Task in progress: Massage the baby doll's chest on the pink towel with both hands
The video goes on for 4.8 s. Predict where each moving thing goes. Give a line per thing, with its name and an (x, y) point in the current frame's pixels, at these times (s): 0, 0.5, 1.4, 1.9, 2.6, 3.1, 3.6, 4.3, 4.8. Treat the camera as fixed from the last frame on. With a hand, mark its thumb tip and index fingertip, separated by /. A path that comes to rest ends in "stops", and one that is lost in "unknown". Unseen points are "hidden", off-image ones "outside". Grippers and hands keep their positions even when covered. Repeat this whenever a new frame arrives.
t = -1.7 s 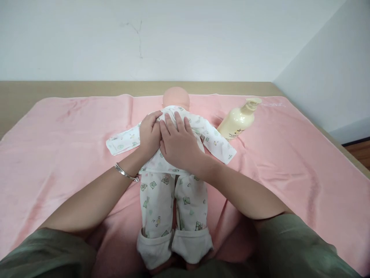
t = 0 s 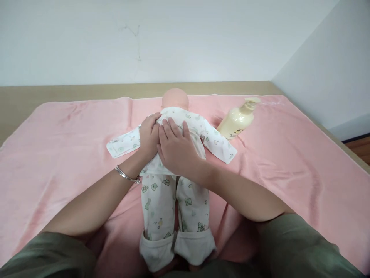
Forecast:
left hand: (157, 124)/(163, 115) (172, 132)/(176, 115) (168, 118)/(171, 112) (168, 126)/(172, 113) (170, 131)/(169, 113) (167, 126)/(167, 111) (169, 126)/(170, 111) (174, 129)/(175, 116) (169, 124)/(173, 114)
right hand: (159, 143)/(157, 126) (177, 119)/(179, 108) (170, 136)/(172, 114) (176, 125)/(176, 109) (178, 121)/(181, 107) (177, 123)/(181, 108) (176, 123)/(180, 109) (177, 120)/(182, 107) (174, 127)/(171, 113)

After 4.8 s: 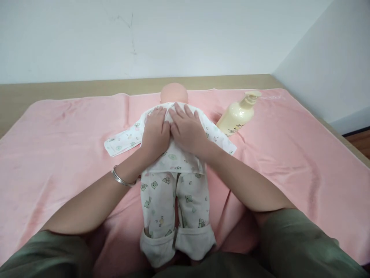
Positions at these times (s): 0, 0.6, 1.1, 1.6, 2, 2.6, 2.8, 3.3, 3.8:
right hand: (173, 124)/(170, 109) (172, 125)/(173, 108) (172, 124)/(175, 110) (175, 119)/(177, 105) (171, 123)/(173, 107) (169, 131)/(170, 114) (172, 122)/(172, 108) (172, 122)/(174, 105) (170, 133)/(169, 115)

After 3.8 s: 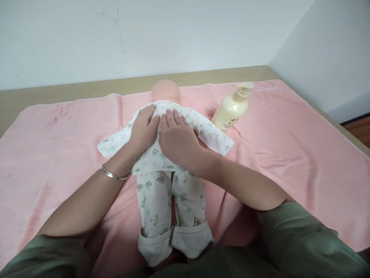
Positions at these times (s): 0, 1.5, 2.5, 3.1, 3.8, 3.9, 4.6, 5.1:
left hand: (158, 114)/(162, 106) (158, 114)/(161, 106) (160, 114)/(163, 107) (165, 125)/(166, 109) (158, 117)/(162, 106) stops
right hand: (164, 131)/(162, 113) (166, 126)/(167, 108) (168, 124)/(169, 110) (170, 114)/(173, 102) (165, 117)/(169, 102) (165, 117)/(169, 101) (164, 118)/(168, 102) (165, 123)/(168, 107)

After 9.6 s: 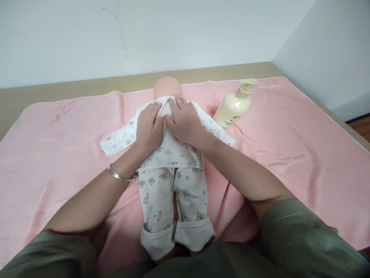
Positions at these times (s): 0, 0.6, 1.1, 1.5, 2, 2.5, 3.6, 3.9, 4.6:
right hand: (168, 115)/(169, 98) (167, 115)/(169, 98) (168, 120)/(172, 103) (166, 114)/(170, 99) (167, 117)/(163, 102) (167, 116)/(161, 103) (188, 87)/(172, 62) (251, 35)/outside (214, 64)/(213, 89)

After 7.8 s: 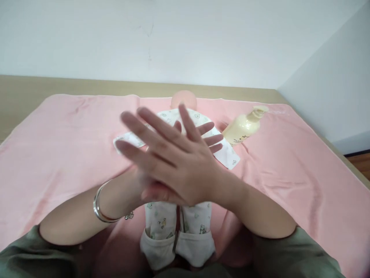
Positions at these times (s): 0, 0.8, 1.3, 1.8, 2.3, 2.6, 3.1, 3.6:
left hand: (176, 132)/(186, 111) (172, 122)/(176, 113) (170, 124)/(176, 115) (171, 122)/(176, 114) stops
right hand: (137, 175)/(122, 129) (178, 128)/(186, 112) (181, 126)/(188, 110) stops

